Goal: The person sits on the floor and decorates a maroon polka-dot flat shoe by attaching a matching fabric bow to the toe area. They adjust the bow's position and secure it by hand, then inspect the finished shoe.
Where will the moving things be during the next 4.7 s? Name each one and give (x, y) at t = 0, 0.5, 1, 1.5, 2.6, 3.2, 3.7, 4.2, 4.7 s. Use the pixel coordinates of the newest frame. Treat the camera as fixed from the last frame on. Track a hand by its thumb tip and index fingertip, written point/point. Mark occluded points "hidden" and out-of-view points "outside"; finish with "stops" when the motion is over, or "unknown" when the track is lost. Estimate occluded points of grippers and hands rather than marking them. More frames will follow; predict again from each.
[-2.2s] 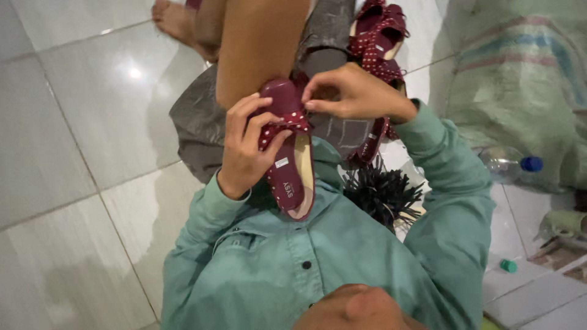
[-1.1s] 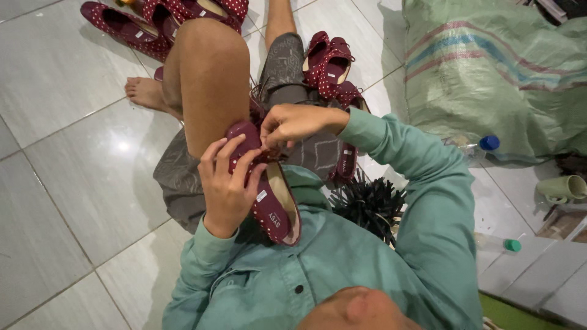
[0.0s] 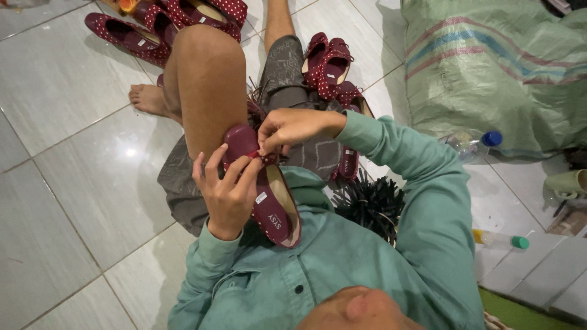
maroon polka-dot flat shoe: (263, 187) (263, 187) (263, 187) (260, 188) (252, 191) (253, 191) (256, 184) (264, 191) (263, 191)
left hand: (256, 165)/(256, 160) (255, 166)/(253, 160) (256, 166)/(253, 161) (255, 165)/(251, 160) (246, 183)/(232, 176) (242, 182)/(231, 175) (248, 154)/(254, 139) (255, 150)/(260, 143) (259, 146)/(261, 141)
right hand: (262, 151)/(265, 155) (266, 159)/(266, 155) (266, 161)/(268, 155) (261, 153)/(263, 154) (263, 154)/(267, 154) (264, 148)/(266, 151) (275, 157)/(276, 146) (257, 171)/(266, 150) (253, 168)/(266, 153)

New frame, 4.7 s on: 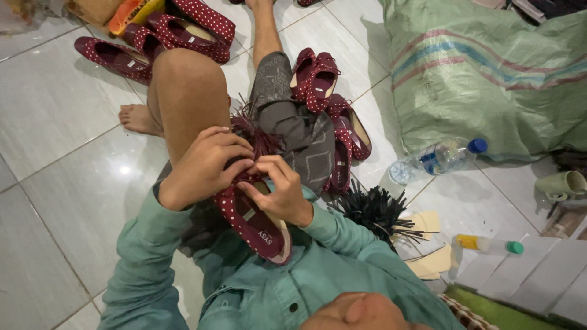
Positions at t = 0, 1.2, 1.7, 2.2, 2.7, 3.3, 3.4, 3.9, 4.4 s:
maroon polka-dot flat shoe: (252, 207) (252, 209) (252, 210) (251, 209) (234, 207) stops
left hand: (245, 164)/(248, 159) (248, 166)/(245, 162) (246, 164)/(245, 162) (247, 164)/(247, 159) (191, 205)/(183, 202) (220, 198)/(211, 192) stops
right hand: (241, 186)/(253, 170) (244, 186)/(242, 177) (244, 186)/(241, 175) (248, 185)/(244, 177) (261, 178)/(258, 168) (250, 181)/(248, 174) (246, 184)/(244, 175) (232, 192)/(229, 186) (245, 185)/(244, 174)

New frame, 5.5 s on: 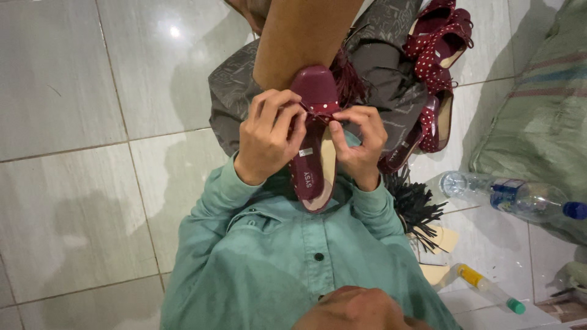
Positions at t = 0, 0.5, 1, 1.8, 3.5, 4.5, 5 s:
maroon polka-dot flat shoe: (314, 139) (317, 140) (315, 139) (315, 139) hidden (463, 80) (463, 80)
maroon polka-dot flat shoe: (401, 149) (401, 149) (401, 149) (401, 149) (401, 149) (421, 117) (355, 124)
left hand: (301, 113)/(299, 108) (302, 117)/(301, 108) (319, 129)/(326, 111) (304, 122)/(314, 108) (343, 146)/(351, 130) (338, 129)/(342, 119) (335, 123)/(333, 106)
right hand: (333, 121)/(340, 114) (346, 111)/(352, 101) (339, 100)/(339, 92) (349, 104)/(353, 93) unknown

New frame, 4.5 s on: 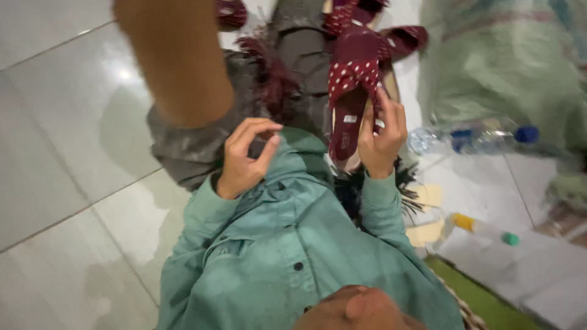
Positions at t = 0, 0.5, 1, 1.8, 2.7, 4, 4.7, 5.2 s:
maroon polka-dot flat shoe: (354, 99) (283, 129) (274, 131) (239, 150) (211, 158) (185, 172) (210, 161) (222, 155)
left hand: (277, 137)/(276, 126) (270, 132)/(261, 118) (265, 135)/(251, 122) (232, 131)/(226, 126) (249, 146)/(242, 141) (234, 144)/(239, 128) (236, 142)/(213, 123) (249, 139)/(222, 118)
right hand: (372, 107)/(379, 90) (321, 130)/(318, 109) (316, 131)/(313, 110) (299, 139)/(291, 120) (299, 139)/(289, 118) (298, 143)/(281, 132) (295, 138)/(284, 123) (299, 135)/(292, 118)

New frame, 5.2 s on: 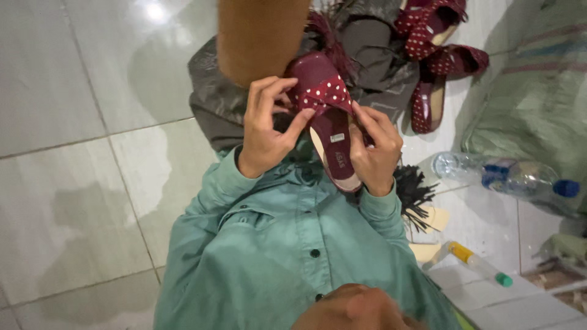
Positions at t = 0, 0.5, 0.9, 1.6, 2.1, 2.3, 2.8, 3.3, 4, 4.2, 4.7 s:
maroon polka-dot flat shoe: (328, 121) (416, 88) (413, 117) stops
maroon polka-dot flat shoe: (427, 99) (427, 99) (448, 92) (391, 107) (357, 111) (353, 114) (379, 131) (429, 137) stops
thin maroon lace strip: hidden hidden hidden hidden hidden hidden hidden hidden (318, 69) (347, 74) hidden
left hand: (310, 111)/(293, 80) (318, 122)/(319, 101) (328, 124)/(331, 108) (335, 114)/(331, 73) (315, 101)/(302, 56) (312, 100)/(301, 56) (328, 105)/(327, 67) (310, 94)/(303, 80) (315, 86)/(315, 73) (323, 87)/(319, 77) outside
right hand: (357, 122)/(358, 102) (416, 101)/(422, 93) (425, 118)/(438, 114) (433, 156)/(443, 156) (388, 187)/(402, 177) (387, 201)/(399, 179) (394, 151)/(408, 122) (381, 94)/(387, 81) (324, 71)/(321, 65) (360, 81)/(358, 74) (458, 64)/(444, 32)

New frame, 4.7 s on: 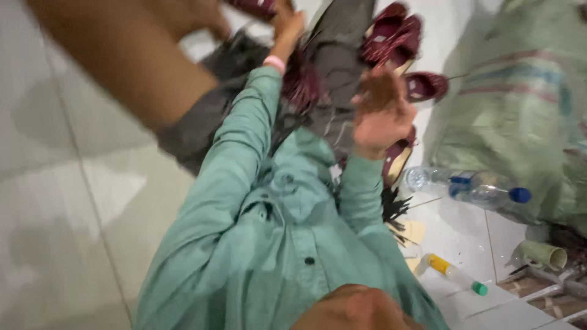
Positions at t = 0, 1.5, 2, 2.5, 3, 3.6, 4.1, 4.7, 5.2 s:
maroon polka-dot flat shoe: (257, 7) (269, 55) (295, 111) (291, 98) (289, 98) (289, 98) (287, 99) (292, 94) (291, 94)
thin maroon lace strip: hidden (384, 93) (351, 102) (348, 112) (313, 131) (325, 134) (340, 116) (340, 91) (339, 92)
left hand: outside (250, 146)/(239, 104) (270, 173)/(265, 152) (305, 127)/(298, 93) (305, 145)/(302, 133) (307, 160)/(315, 148) (306, 147)/(288, 111) (303, 112)/(309, 99) (303, 108)/(308, 97)
right hand: (406, 97)/(391, 72) (365, 102)/(368, 99) (331, 106)/(330, 100) (325, 109)/(329, 106) (318, 135)/(324, 128) (324, 141)/(316, 137) (328, 128)/(325, 125) (315, 91)/(316, 89) (316, 90)/(317, 87)

